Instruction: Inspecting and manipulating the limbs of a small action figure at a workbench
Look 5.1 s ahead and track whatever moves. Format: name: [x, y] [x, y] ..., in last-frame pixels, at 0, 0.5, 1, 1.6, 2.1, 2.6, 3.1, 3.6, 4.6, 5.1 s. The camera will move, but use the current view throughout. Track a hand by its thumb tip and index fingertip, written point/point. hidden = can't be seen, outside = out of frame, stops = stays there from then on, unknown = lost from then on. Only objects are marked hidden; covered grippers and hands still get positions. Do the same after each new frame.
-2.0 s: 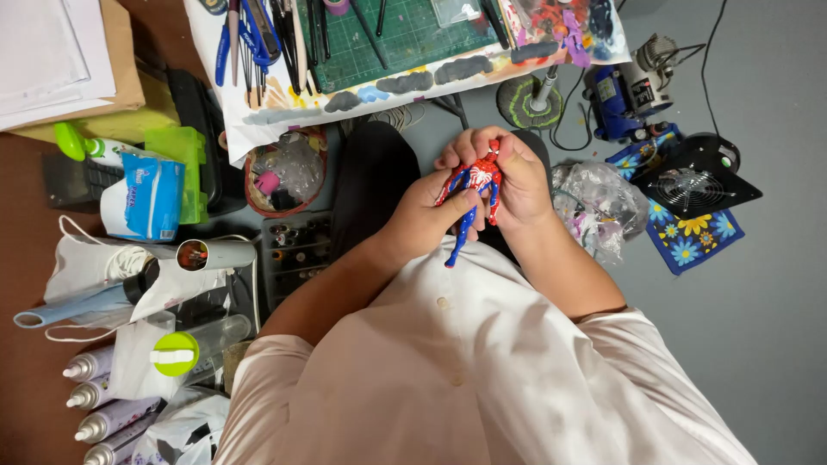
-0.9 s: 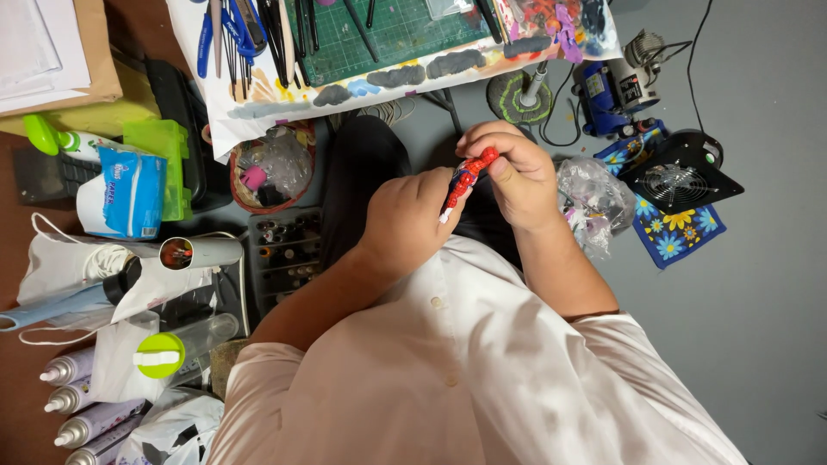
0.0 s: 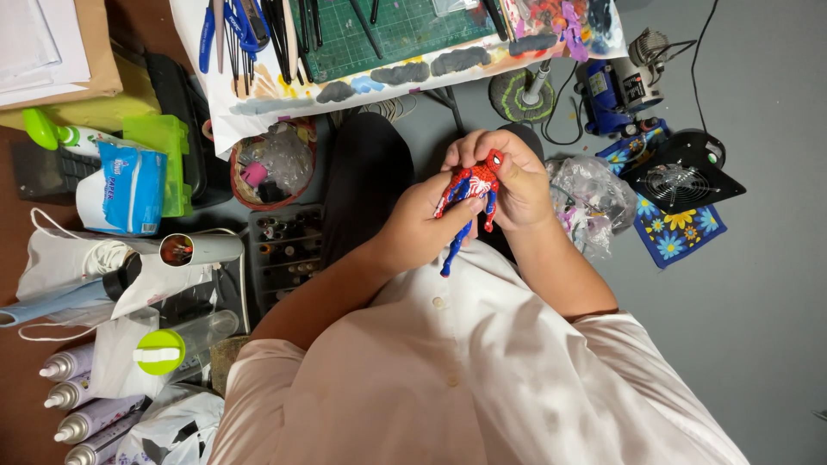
red and blue Spider-Man action figure: [476, 192] [468, 175] outside outside outside outside [407, 24] stops
left hand: [476, 200]/[477, 205] [473, 184]/[476, 182] outside outside outside outside [411, 34]/outside [408, 33]/[425, 12] [398, 32]/[419, 5] [410, 38]/[421, 6]
right hand: [500, 160]/[475, 160] [498, 143]/[476, 135] [441, 153]/[437, 152] [443, 151]/[441, 152] [434, 171]/[427, 172] [453, 32]/[449, 27] outside outside stops

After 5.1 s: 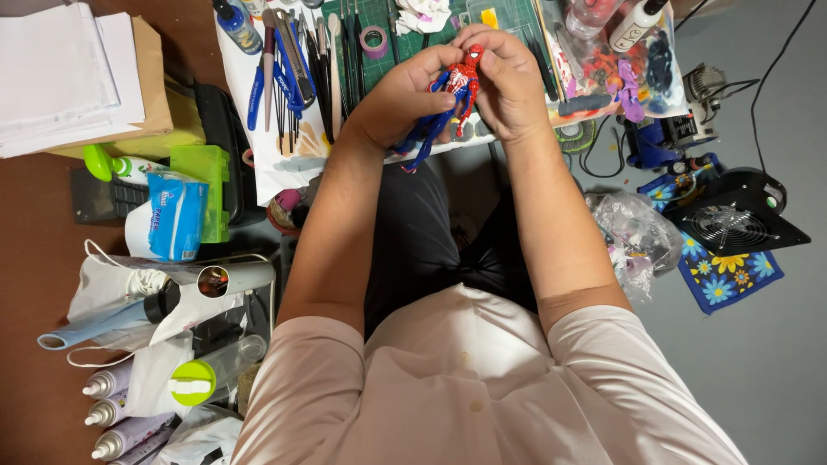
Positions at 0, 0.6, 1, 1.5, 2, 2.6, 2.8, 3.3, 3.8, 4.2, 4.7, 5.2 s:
left hand: [457, 101]/[469, 64] [464, 85]/[470, 85] [469, 94]/[471, 86] [468, 94]/[476, 83] [468, 94]/[476, 82] [467, 99]/[471, 88] [468, 99]/[472, 89] [468, 105]/[471, 93] [465, 105]/[471, 85] [466, 104]/[468, 89] [466, 106]/[469, 92] [468, 113]/[468, 96]

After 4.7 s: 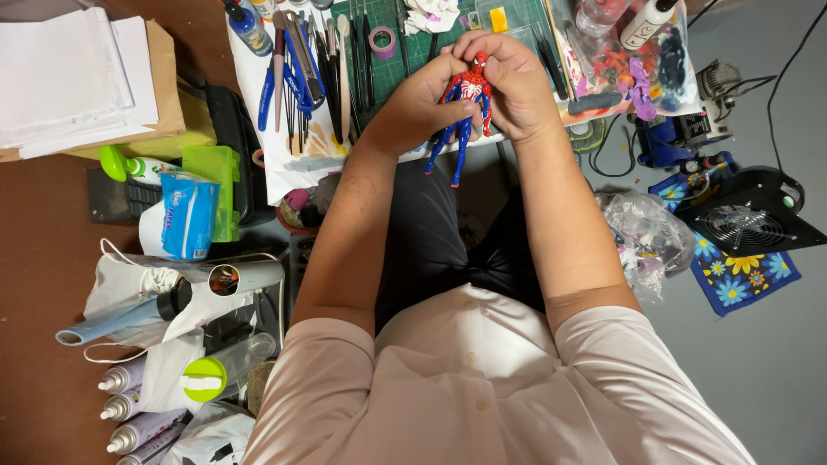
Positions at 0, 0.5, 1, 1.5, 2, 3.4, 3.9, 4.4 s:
left hand: [473, 105]/[476, 91] [475, 112]/[475, 95] [475, 112]/[475, 95] [474, 104]/[471, 90] [466, 106]/[466, 90] [465, 108]/[472, 84] [464, 108]/[473, 80] [461, 101]/[472, 60]
right hand: [483, 64]/[471, 59] [485, 68]/[471, 61] [485, 69]/[472, 65] [496, 56]/[482, 33] outside [526, 102]/[533, 85] [473, 102]/[482, 83] [468, 110]/[483, 92]

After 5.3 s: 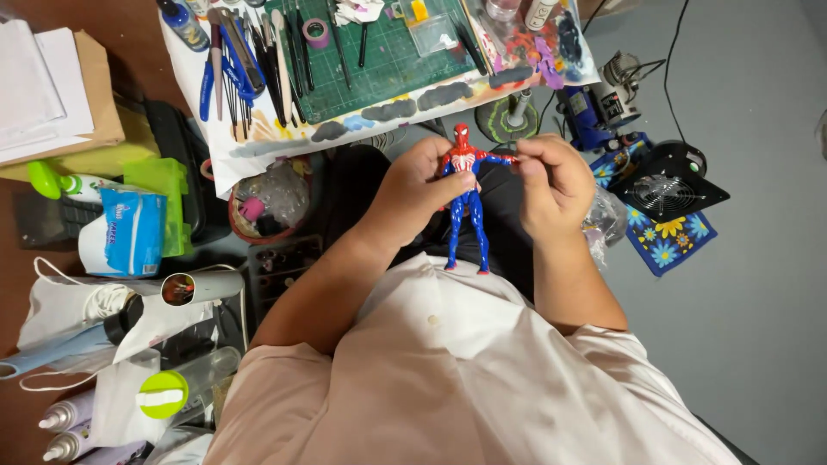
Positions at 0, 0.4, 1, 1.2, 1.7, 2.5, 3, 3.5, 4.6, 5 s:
red and blue Spider-Man action figure: [463, 172] [479, 188] [473, 205] [470, 205] [463, 208] [468, 213] [472, 210] [468, 208] [456, 210] [453, 207]
left hand: [475, 173]/[468, 158] [485, 194]/[477, 166] [483, 204]/[484, 184] [477, 199]/[480, 189] [471, 192]/[482, 191] [474, 203]/[485, 200] [480, 214]/[478, 192] [480, 213]/[482, 194] [468, 214]/[470, 203] [466, 213]/[468, 200]
right hand: [523, 157]/[518, 143] [504, 182]/[507, 167] [492, 208]/[489, 196] [490, 211]/[492, 198] [490, 206]/[493, 196] [490, 223]/[489, 203] [492, 221]/[490, 202] [501, 216]/[501, 204] stops

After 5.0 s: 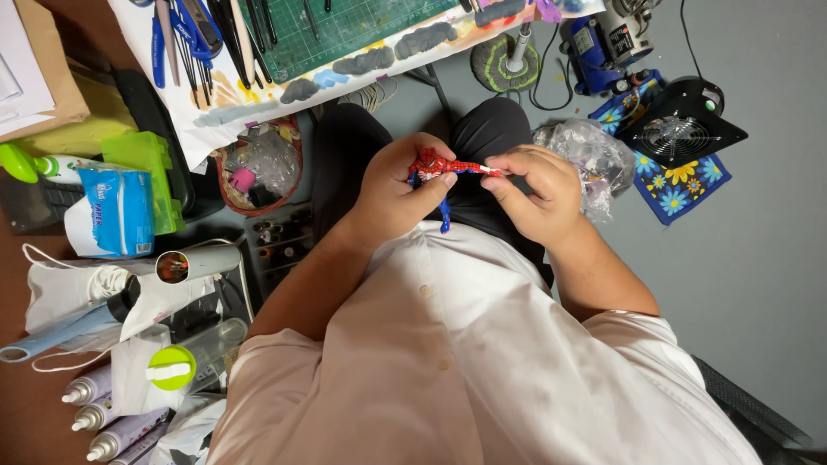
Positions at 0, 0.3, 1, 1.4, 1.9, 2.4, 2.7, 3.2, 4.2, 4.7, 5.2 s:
red and blue Spider-Man action figure: [434, 169] [434, 174] [428, 192] [428, 189] [424, 186] [422, 183] [428, 175] [458, 159] [462, 163] [446, 162] [441, 158]
left hand: [449, 175]/[449, 161] [457, 175]/[455, 165] [471, 190]/[448, 189] [471, 189]/[447, 184] [469, 188]/[444, 180] [461, 186]/[444, 177] [458, 183]/[443, 162] [454, 159]/[451, 142] [437, 160]/[432, 160] [444, 159]/[445, 150] [442, 141]/[443, 141]
right hand: [483, 176]/[488, 163] [490, 169]/[484, 161] [484, 186]/[483, 178] [483, 186]/[482, 176] [482, 185]/[482, 175] [479, 191]/[479, 181] [482, 178]/[481, 167] [481, 150]/[478, 135] [455, 171]/[448, 170] [449, 179]/[448, 191] [447, 172]/[448, 181]

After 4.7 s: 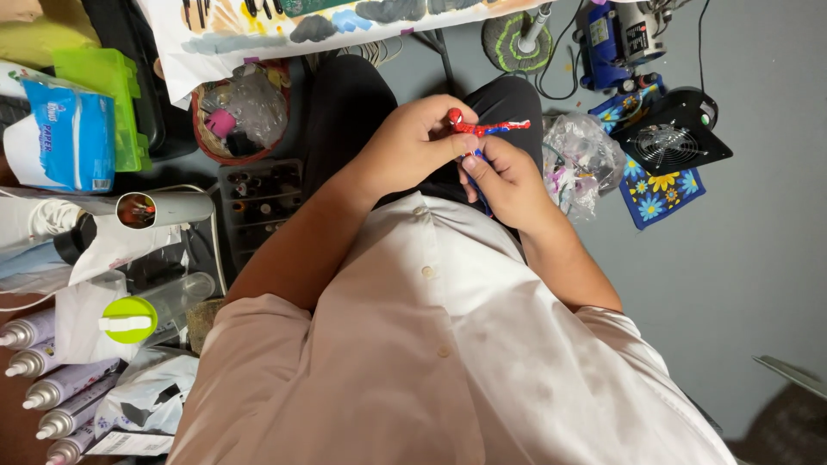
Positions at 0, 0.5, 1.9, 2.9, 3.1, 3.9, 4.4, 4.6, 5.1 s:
red and blue Spider-Man action figure: [469, 138] [463, 132] [463, 137] [462, 132] [462, 130] [459, 144] [491, 158] [498, 177] [502, 184]
left hand: [469, 134]/[471, 124] [466, 114]/[466, 114] [471, 113]/[468, 123] [463, 133]/[466, 124] [463, 131]/[470, 109] [476, 162]/[473, 132] [490, 166]/[495, 163] [501, 186]/[505, 190] [472, 210]/[477, 132]
right hand: [468, 157]/[464, 169] [468, 149]/[467, 159] [463, 161]/[463, 150] [468, 157]/[470, 159] [466, 160]/[468, 148] [474, 159]/[484, 146] [501, 169]/[511, 135] [509, 185]/[520, 147] [512, 168]/[535, 149]

